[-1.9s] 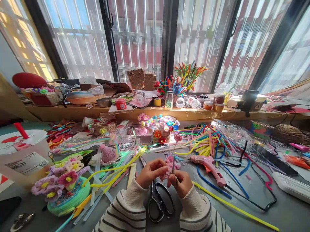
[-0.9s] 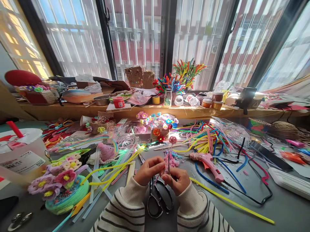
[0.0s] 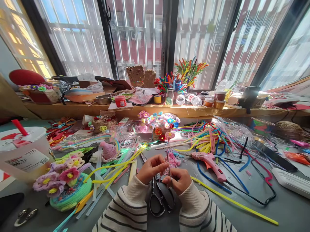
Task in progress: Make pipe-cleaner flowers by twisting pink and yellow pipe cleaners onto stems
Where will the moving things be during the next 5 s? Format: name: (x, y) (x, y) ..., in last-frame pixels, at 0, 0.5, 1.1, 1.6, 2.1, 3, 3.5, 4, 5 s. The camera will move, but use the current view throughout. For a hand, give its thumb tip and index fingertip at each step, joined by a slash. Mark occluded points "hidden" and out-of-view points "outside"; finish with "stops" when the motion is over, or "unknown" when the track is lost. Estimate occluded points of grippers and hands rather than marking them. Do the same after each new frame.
right hand: (162, 177)/(170, 187) (165, 178)/(166, 187) (161, 175)/(175, 184) (160, 178)/(172, 187) (161, 176)/(174, 186) (163, 178)/(169, 188) (168, 179)/(163, 185) (169, 174)/(166, 186) (164, 172)/(170, 185)

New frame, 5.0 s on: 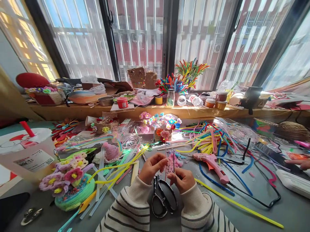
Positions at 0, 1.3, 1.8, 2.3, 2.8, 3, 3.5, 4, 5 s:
pink pipe cleaner with flower head: (166, 157) (161, 172) (166, 171) (165, 172) (164, 174) (162, 178) (161, 179) (162, 180) (160, 183)
left hand: (168, 160)/(165, 163) (166, 160)/(171, 155) (165, 158)/(168, 146) (169, 160)/(168, 161) (169, 161)/(167, 165) (169, 163)/(166, 167) (167, 162)/(164, 166) (168, 163)/(165, 167) (171, 167)/(166, 171)
right hand: (167, 173)/(172, 187) (168, 169)/(164, 179) (166, 172)/(165, 180) (164, 173)/(164, 181) (169, 174)/(161, 184) (166, 178)/(162, 187) (163, 175)/(168, 190) (168, 173)/(167, 188) (166, 173)/(167, 183)

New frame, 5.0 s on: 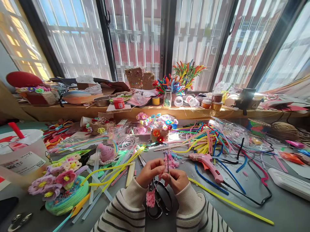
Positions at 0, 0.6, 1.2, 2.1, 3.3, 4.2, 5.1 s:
pink pipe cleaner with flower head: (155, 184) (155, 186) (153, 187) (154, 189) (152, 190) (150, 192) (152, 173)
left hand: (166, 167)/(161, 172) (166, 167)/(161, 174) (166, 168)/(161, 174) (167, 169)/(161, 175) (165, 167)/(160, 174) (165, 168)/(159, 176) (157, 153)/(155, 162)
right hand: (162, 173)/(163, 184) (165, 174)/(161, 186) (165, 174)/(163, 187) (163, 173)/(164, 185) (168, 177)/(162, 189) (164, 174)/(166, 187) (162, 174)/(166, 180)

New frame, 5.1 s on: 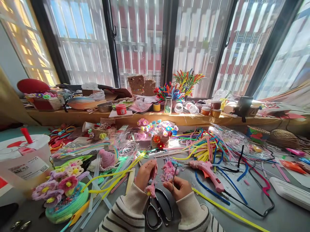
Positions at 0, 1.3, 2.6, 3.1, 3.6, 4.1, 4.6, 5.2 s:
pink pipe cleaner with flower head: (153, 180) (166, 171) (162, 166) (160, 165) (163, 165) (165, 163) (167, 165) (166, 169)
thin metal awl with orange handle: (173, 180) (172, 171) (168, 172) (164, 174) (165, 176) (166, 179) (167, 177) (168, 176)
left hand: (158, 160)/(156, 169) (163, 167)/(168, 163) (163, 165)/(161, 162) (160, 162)/(160, 162) (163, 165)/(160, 169) (167, 168)/(161, 172) (166, 167)/(161, 173) (167, 168)/(164, 174)
right hand: (163, 182)/(166, 189) (165, 172)/(166, 180) (161, 172)/(160, 179) (159, 175)/(159, 184) (157, 178)/(167, 187) (158, 181)/(169, 189) (159, 177)/(168, 190) (161, 178)/(166, 188)

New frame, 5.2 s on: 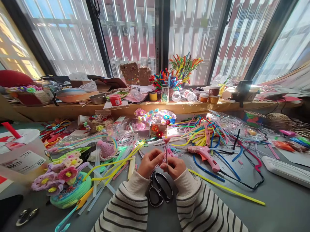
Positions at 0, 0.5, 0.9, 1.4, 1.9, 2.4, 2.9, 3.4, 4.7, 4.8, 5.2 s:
thin metal awl with orange handle: (167, 162) (167, 162) (166, 162) (165, 162) (166, 161) (166, 161) (166, 162) (166, 161) (165, 162) (165, 162) (172, 157)
right hand: (160, 164)/(165, 173) (159, 163)/(168, 173) (160, 163)/(165, 173) (159, 163)/(166, 172) (159, 163)/(166, 173) (160, 163)/(165, 172) (158, 163)/(168, 173) (159, 163)/(166, 174) (159, 163)/(166, 173) (159, 163)/(166, 173) (167, 154)/(166, 166)

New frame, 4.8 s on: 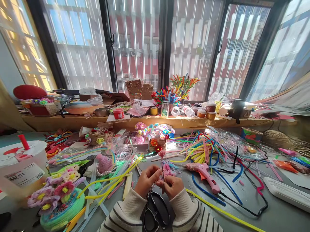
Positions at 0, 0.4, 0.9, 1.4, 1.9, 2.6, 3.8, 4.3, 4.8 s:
pink pipe cleaner with flower head: (161, 168) (160, 168) (168, 177) (166, 190) (164, 188) (156, 187) (157, 182) (155, 185) (156, 189)
thin metal awl with orange handle: (163, 179) (170, 174) (178, 169) (173, 171) (175, 171) (162, 180) (163, 181) (172, 185) (180, 188)
left hand: (162, 170)/(159, 175) (162, 170)/(160, 175) (170, 181)/(167, 187) (171, 187)/(168, 192) (169, 181)/(166, 185) (160, 168)/(160, 172) (161, 169)/(159, 174) (159, 170)/(158, 175) (159, 178)/(159, 183)
right hand: (156, 180)/(164, 192) (166, 171)/(164, 185) (171, 167)/(169, 170) (166, 170)/(165, 179) (167, 170)/(167, 176) (158, 182)/(156, 192) (155, 182)/(161, 196) (163, 185)/(164, 199) (173, 193)/(181, 209)

